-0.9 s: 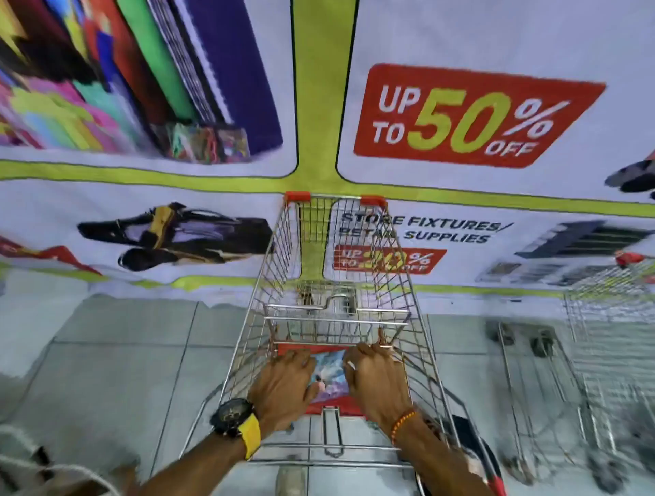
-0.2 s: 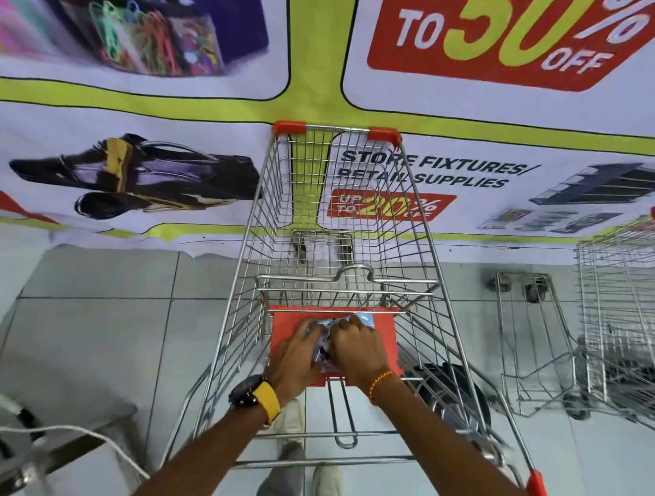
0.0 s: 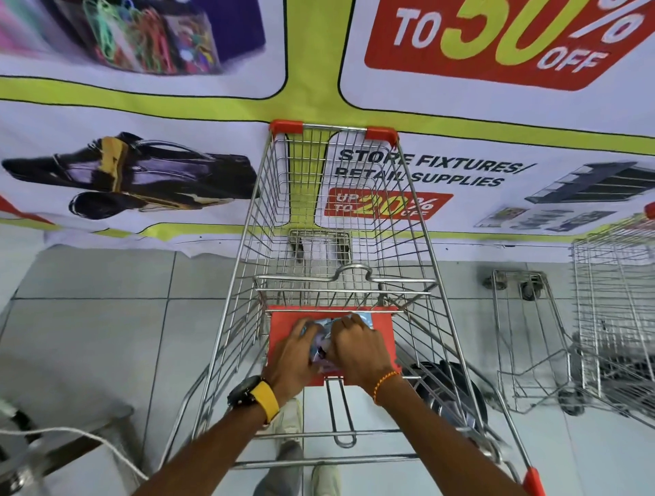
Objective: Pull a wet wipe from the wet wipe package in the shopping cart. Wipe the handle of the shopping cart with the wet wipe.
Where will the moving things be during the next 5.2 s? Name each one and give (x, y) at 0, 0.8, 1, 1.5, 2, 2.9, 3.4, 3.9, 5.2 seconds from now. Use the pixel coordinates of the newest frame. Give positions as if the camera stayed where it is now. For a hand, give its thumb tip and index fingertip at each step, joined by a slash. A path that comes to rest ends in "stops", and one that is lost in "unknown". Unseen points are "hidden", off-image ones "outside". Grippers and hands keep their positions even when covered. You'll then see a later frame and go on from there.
white wet wipe: hidden (348, 367) (353, 374) outside outside outside outside outside outside
left hand: (321, 368)/(326, 330) (341, 386)/(334, 328) (366, 407)/(346, 339) outside outside outside outside/(213, 468) outside/(205, 467) outside/(199, 453)
right hand: (322, 349)/(336, 328) (368, 337)/(369, 336) (383, 349)/(380, 343) (436, 472)/(431, 490) outside outside outside outside outside

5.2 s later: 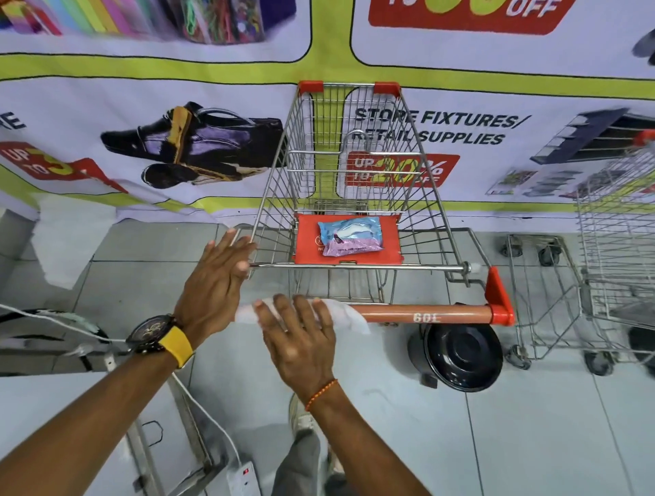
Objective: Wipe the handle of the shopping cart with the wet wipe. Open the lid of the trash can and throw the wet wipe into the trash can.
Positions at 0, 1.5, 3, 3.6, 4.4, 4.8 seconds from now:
white wet wipe: (305, 315) (479, 322) (565, 364) (569, 446) (642, 393) (649, 381)
left hand: (244, 259)/(256, 242) (243, 261)/(253, 236) (360, 289)/(361, 247) (536, 326)/(547, 292) (565, 316)/(556, 281) (560, 315)/(560, 280)
right hand: (271, 314)/(269, 295) (450, 315)/(448, 298) (562, 364)/(562, 325) (534, 448)/(536, 450) (592, 410)/(583, 397) (589, 399)/(583, 395)

